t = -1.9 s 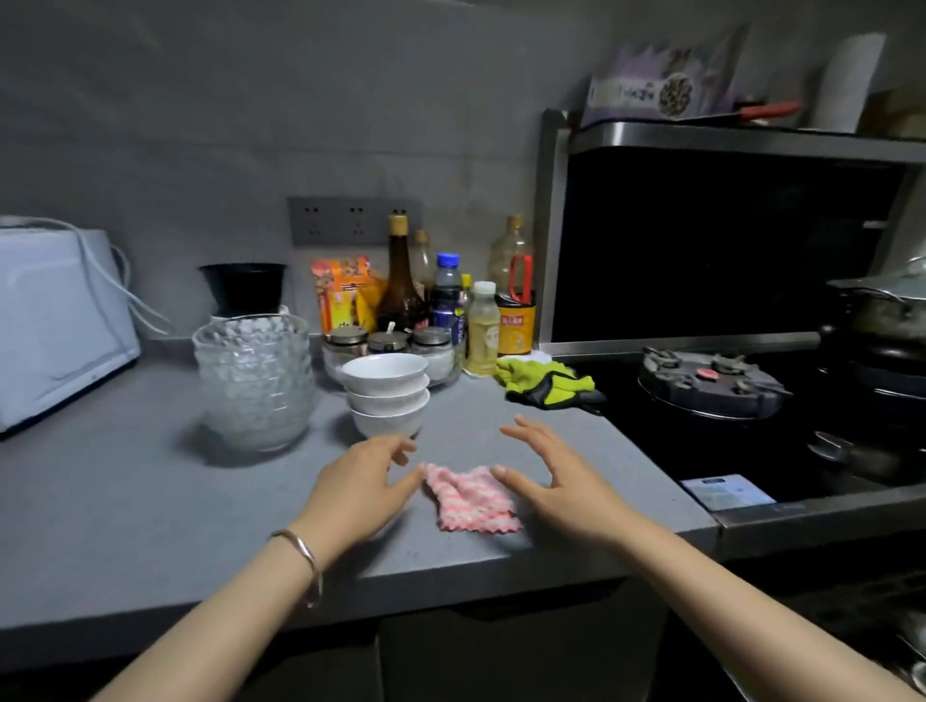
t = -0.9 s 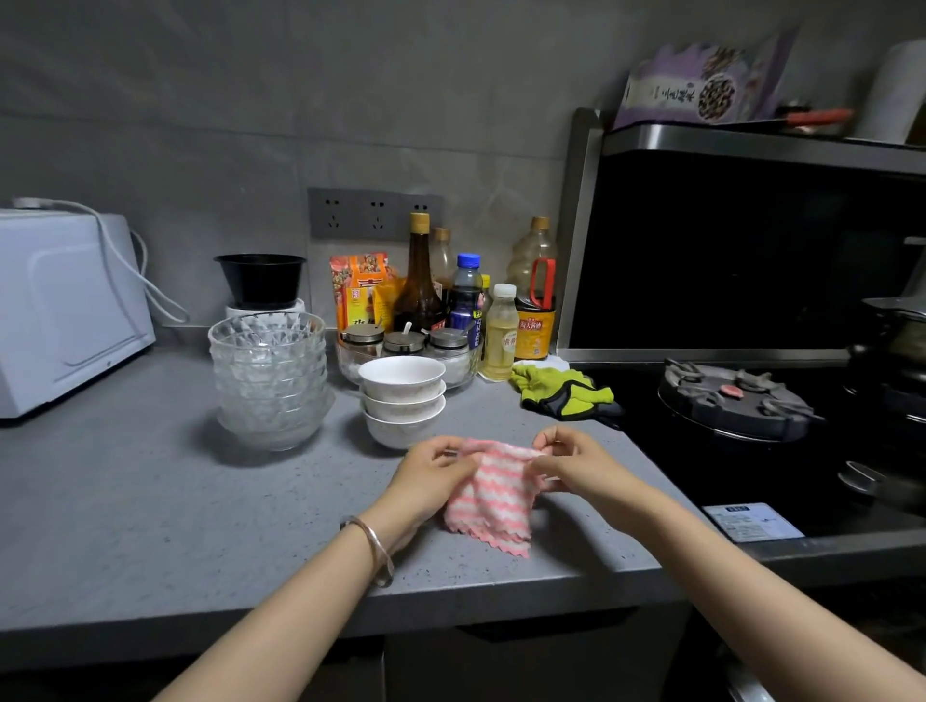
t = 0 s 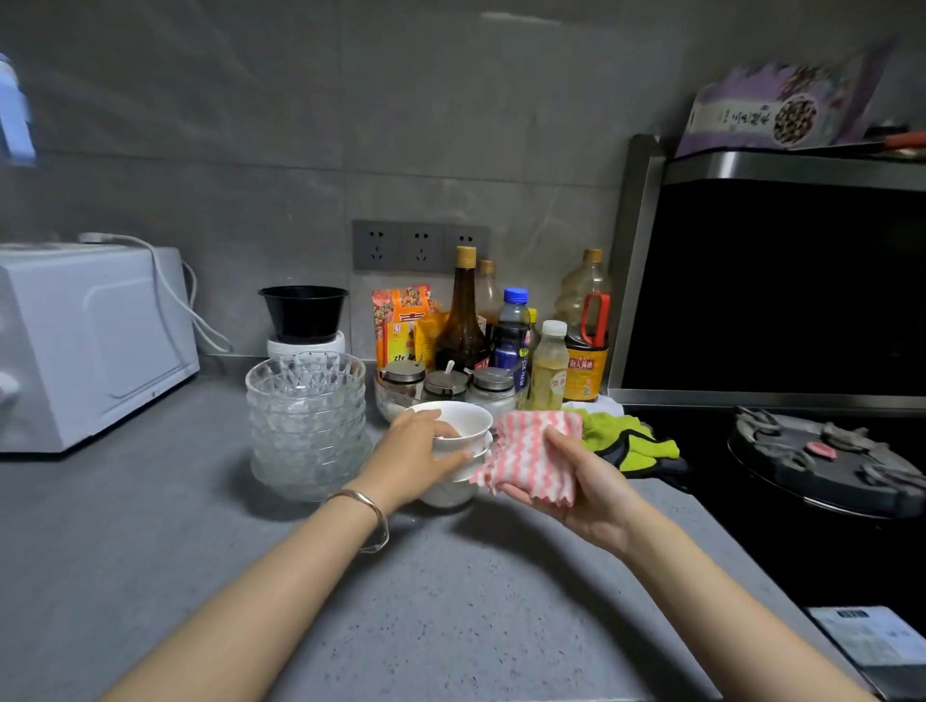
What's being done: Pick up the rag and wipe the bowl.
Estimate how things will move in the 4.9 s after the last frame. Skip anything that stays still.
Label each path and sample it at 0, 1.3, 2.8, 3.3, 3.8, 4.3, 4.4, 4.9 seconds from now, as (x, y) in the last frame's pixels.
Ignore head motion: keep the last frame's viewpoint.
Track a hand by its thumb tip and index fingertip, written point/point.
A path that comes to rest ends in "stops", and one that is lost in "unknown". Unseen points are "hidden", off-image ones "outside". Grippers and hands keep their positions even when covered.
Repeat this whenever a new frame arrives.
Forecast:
pink and white striped rag: (532, 454) (347, 456) (288, 506) (403, 468) (376, 475) (398, 455) (413, 460) (396, 451)
white ceramic bowl: (451, 428) (352, 501) hidden (367, 512) (348, 478) (370, 495) stops
left hand: (470, 445)/(459, 433) (294, 404)/(343, 463) (288, 408)/(312, 457) (310, 415)/(312, 474) (284, 409)/(307, 440) (313, 424)/(336, 449) (312, 425)/(340, 445) (322, 400)/(347, 453)
right hand: (533, 433)/(517, 448) (348, 424)/(327, 403) (301, 507)/(287, 442) (395, 425)/(373, 446) (393, 447)/(377, 386) (388, 403)/(361, 426) (412, 406)/(377, 440) (408, 397)/(362, 431)

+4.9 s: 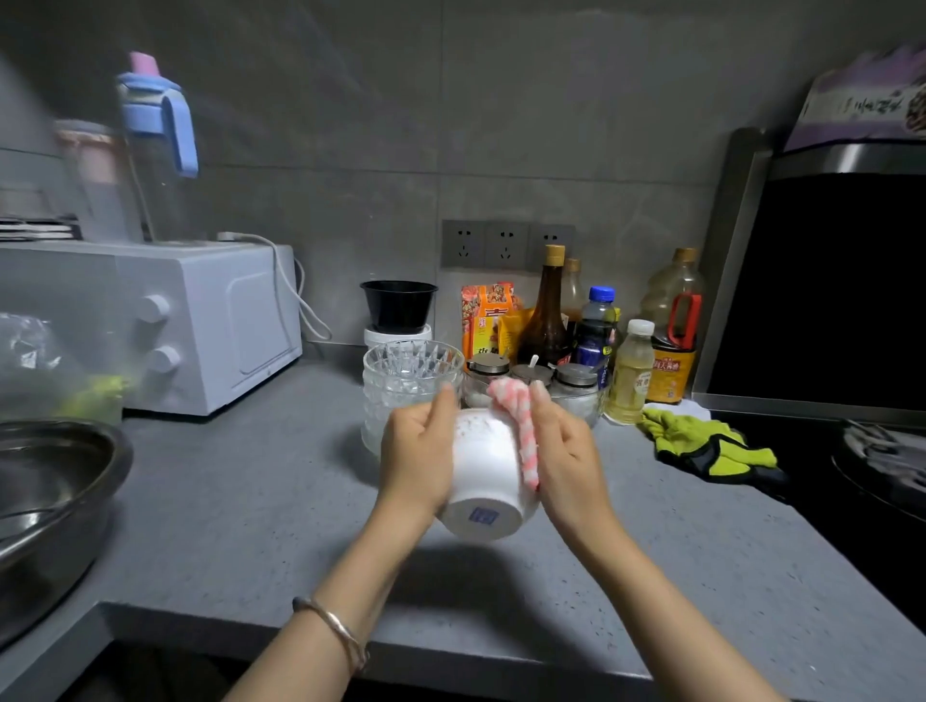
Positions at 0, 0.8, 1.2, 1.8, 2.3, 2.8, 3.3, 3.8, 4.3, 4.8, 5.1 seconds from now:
pink and white striped rag: (521, 427) (528, 451) (488, 437) (465, 416) (495, 422) (446, 431) (544, 437) (483, 453) (460, 484) (476, 487) (450, 500)
white ceramic bowl: (485, 473) (473, 468) (469, 484) (456, 471) (468, 472) (439, 451) (477, 427) (466, 482) (453, 451) (462, 468) (472, 451)
left hand: (444, 381)/(467, 429) (418, 400)/(440, 428) (447, 386)/(461, 453) (421, 396)/(440, 426) (428, 375)/(440, 438) (404, 379)/(422, 418) (413, 386)/(447, 393) (451, 434)/(490, 464) (413, 430)/(439, 421) (445, 438)/(452, 453) (443, 446)/(453, 411)
right hand: (529, 381)/(484, 409) (524, 387)/(488, 407) (486, 384)/(469, 445) (476, 400)/(451, 377) (489, 373)/(461, 421) (460, 448)/(457, 380) (549, 388)/(521, 366) (505, 427)/(508, 470) (473, 541)/(466, 492) (511, 526)/(494, 508) (447, 520)/(458, 532)

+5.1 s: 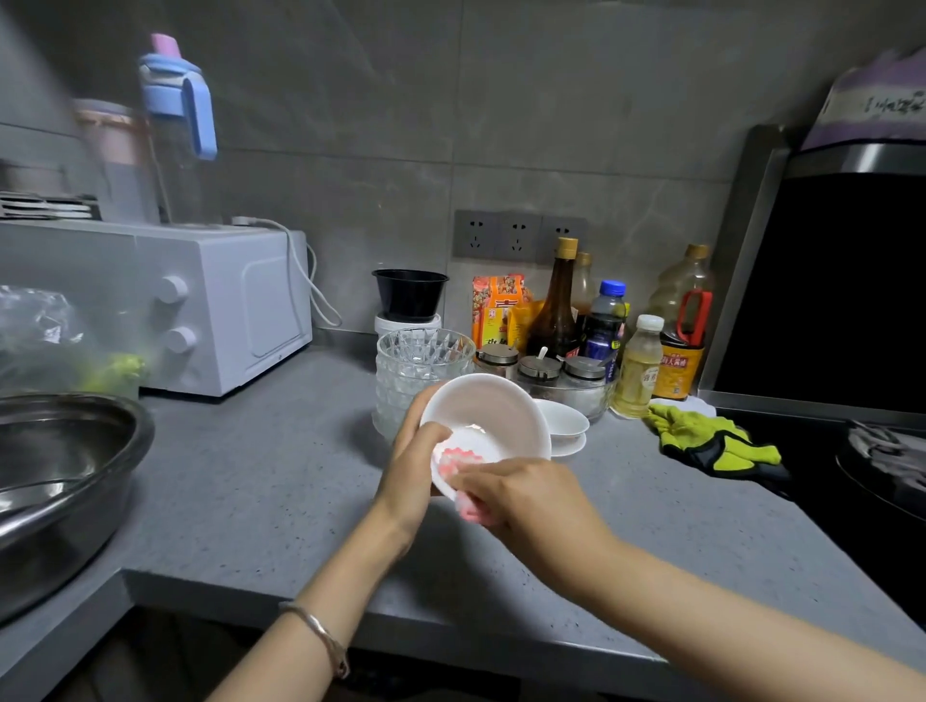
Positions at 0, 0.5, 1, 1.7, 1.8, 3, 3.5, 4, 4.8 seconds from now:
pink and white striped rag: (463, 481) (469, 477) (469, 474) (494, 484) (496, 480) (522, 496) (493, 482) (503, 492) (534, 456)
white ceramic bowl: (485, 434) (488, 432) (495, 428) (478, 475) (481, 473) (509, 509) (498, 464) (493, 471) (487, 477)
left hand: (456, 429)/(467, 396) (465, 429)/(471, 398) (470, 432)/(477, 406) (472, 448)/(484, 443) (466, 452)/(489, 442) (479, 473)/(525, 448) (468, 438)/(494, 431) (467, 436)/(495, 427) (442, 396)/(441, 448)
right hand: (460, 499)/(470, 511) (467, 483)/(475, 495) (465, 485)/(481, 500) (511, 524)/(513, 521) (531, 523)/(522, 509) (560, 478)/(492, 457) (499, 548)/(483, 454) (503, 560)/(502, 499) (501, 500)/(493, 425)

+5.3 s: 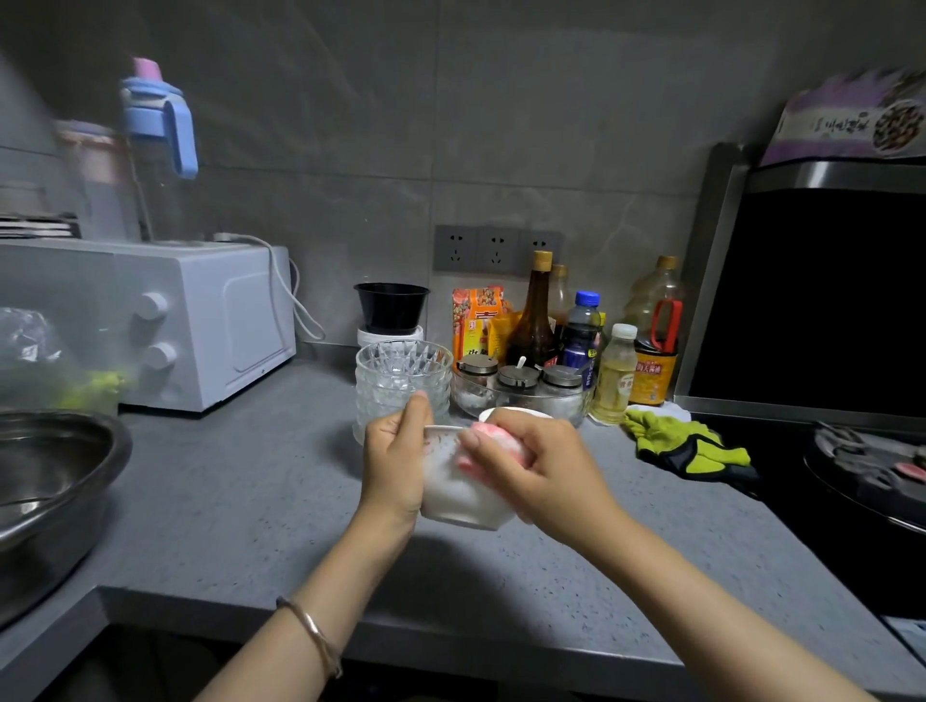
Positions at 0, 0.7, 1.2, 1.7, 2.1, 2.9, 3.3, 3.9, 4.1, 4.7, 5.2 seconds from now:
pink and white striped rag: (492, 444) (526, 459) (521, 459) (545, 457) (572, 447) (558, 456) (563, 473) (536, 489) (570, 416) (497, 443) (508, 451)
white ceramic bowl: (463, 479) (484, 477) (487, 485) (503, 481) (513, 461) (511, 481) (518, 498) (471, 442) (474, 452) stops
left hand: (422, 395)/(429, 440) (453, 377)/(474, 422) (479, 378)/(486, 437) (496, 376)/(503, 442) (465, 378)/(499, 416) (502, 381)/(516, 423) (495, 405)/(515, 453) (420, 402)/(455, 405) (424, 412)/(456, 417) (424, 403)/(451, 427) (425, 407)/(456, 432)
right hand: (459, 436)/(476, 457) (505, 402)/(488, 440) (491, 407)/(486, 443) (510, 399)/(499, 438) (542, 383)/(518, 430) (525, 392)/(508, 438) (527, 409)/(509, 459) (549, 430)/(518, 430) (594, 367)/(552, 360) (493, 444)/(485, 389) (507, 463)/(501, 408)

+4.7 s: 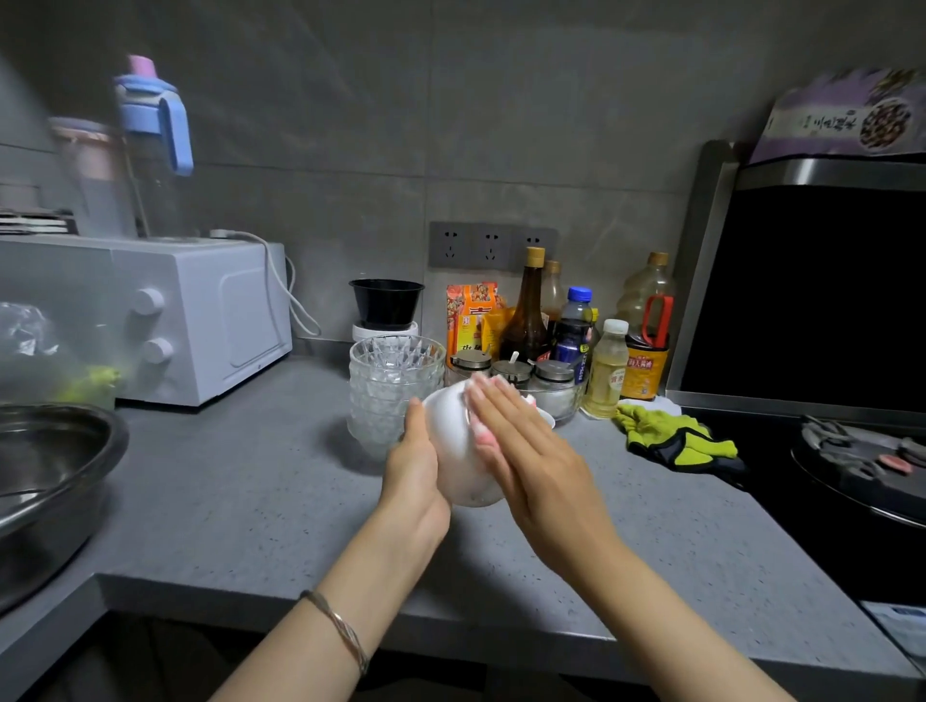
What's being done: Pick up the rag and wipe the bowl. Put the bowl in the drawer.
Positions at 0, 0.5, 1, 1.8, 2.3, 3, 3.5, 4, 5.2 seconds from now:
pink and white striped rag: (483, 431) (491, 438) (582, 539) (579, 550) stops
white ceramic bowl: (460, 444) (462, 446) (477, 467) outside outside outside outside outside outside
left hand: (416, 395)/(444, 420) (417, 399)/(449, 424) (431, 409)/(454, 429) outside outside outside outside outside outside
right hand: (481, 433)/(474, 380) (494, 451)/(489, 399) (570, 498)/(559, 485) outside outside outside outside outside outside

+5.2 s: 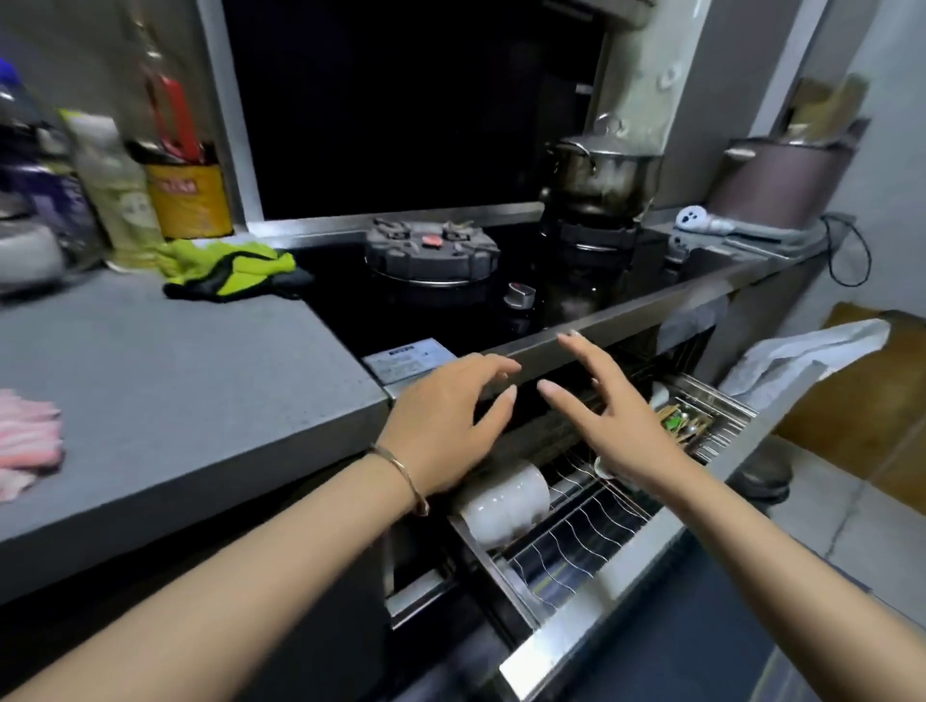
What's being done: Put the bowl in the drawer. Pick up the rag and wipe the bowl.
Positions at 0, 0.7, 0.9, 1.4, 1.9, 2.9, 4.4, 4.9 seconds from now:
pink and white striped rag: (25, 439) (25, 439) outside outside outside outside outside outside
left hand: (514, 388)/(523, 363) outside outside outside outside outside outside outside
right hand: (542, 385)/(554, 331) outside outside outside outside outside outside outside

